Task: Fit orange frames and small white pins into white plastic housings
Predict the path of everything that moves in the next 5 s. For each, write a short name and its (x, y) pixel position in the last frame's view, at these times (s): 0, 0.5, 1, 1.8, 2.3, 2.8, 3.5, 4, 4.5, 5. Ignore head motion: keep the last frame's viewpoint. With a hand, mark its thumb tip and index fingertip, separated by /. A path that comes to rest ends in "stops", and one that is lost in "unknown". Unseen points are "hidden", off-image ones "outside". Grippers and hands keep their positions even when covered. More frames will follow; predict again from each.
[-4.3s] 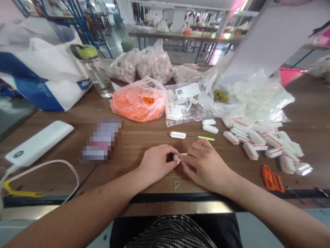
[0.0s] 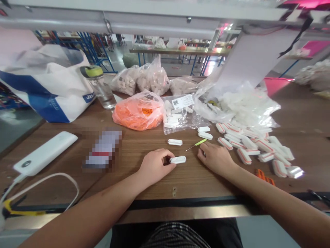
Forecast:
right hand: (201, 149)/(202, 152) (206, 160)/(204, 155) (220, 158)/(219, 162) (222, 158)/(219, 162) (222, 162)/(222, 165) (185, 161)/(184, 164) (181, 165)/(180, 166) (214, 152)/(212, 154) (218, 151)/(215, 154) (219, 152)/(214, 154)

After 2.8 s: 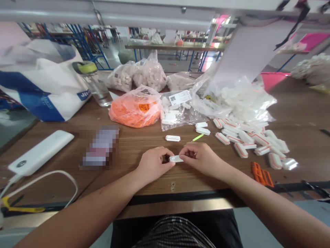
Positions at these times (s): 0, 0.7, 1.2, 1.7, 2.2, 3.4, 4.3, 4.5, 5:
right hand: (183, 156)/(182, 160) (179, 160)/(178, 162) (212, 146)/(210, 149) (215, 145)/(212, 149) (216, 147)/(211, 149) (213, 145)/(213, 149) (179, 155)/(180, 159) (180, 155)/(179, 160) (191, 149)/(188, 155)

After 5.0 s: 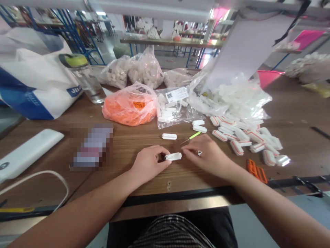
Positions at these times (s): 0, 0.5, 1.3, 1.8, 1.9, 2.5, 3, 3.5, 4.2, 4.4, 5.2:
right hand: (188, 148)/(185, 154) (206, 143)/(206, 147) (205, 142)/(206, 146) (178, 152)/(178, 157) (178, 152)/(178, 157) (180, 154)/(176, 158) (176, 158)/(182, 165) (210, 140)/(209, 145) (213, 153)/(212, 156) (216, 146)/(215, 150) (215, 144)/(213, 148)

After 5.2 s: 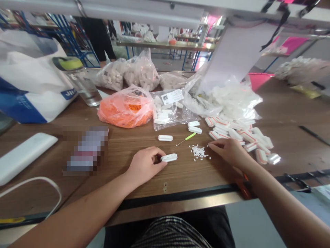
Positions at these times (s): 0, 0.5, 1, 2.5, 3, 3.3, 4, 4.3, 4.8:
right hand: (210, 145)/(208, 148) (200, 144)/(201, 147) (175, 155)/(175, 159) (204, 148)/(205, 152) (202, 145)/(201, 147) (177, 156)/(176, 159) (177, 155)/(176, 160) (175, 159)/(176, 162) (206, 148)/(205, 150)

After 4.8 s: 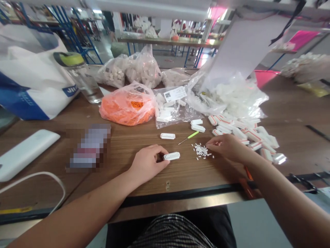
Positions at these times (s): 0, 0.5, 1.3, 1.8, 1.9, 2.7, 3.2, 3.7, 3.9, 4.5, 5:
right hand: (209, 146)/(208, 149) (205, 143)/(202, 145) (204, 142)/(204, 145) (181, 152)/(181, 156) (179, 152)/(178, 156) (180, 157)/(179, 161) (215, 152)/(215, 156) (215, 149)/(216, 155) (216, 151)/(215, 154) (214, 153)/(216, 156) (177, 153)/(178, 158)

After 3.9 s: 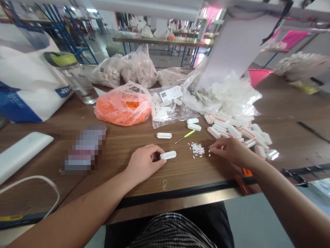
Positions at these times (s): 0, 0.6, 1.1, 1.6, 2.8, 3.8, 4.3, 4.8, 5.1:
right hand: (211, 150)/(211, 153) (210, 151)/(212, 154) (173, 153)/(174, 157) (172, 153)/(173, 158) (213, 153)/(212, 155) (212, 154)/(211, 157) (174, 153)/(174, 157) (172, 154)/(170, 157) (174, 158)/(170, 159)

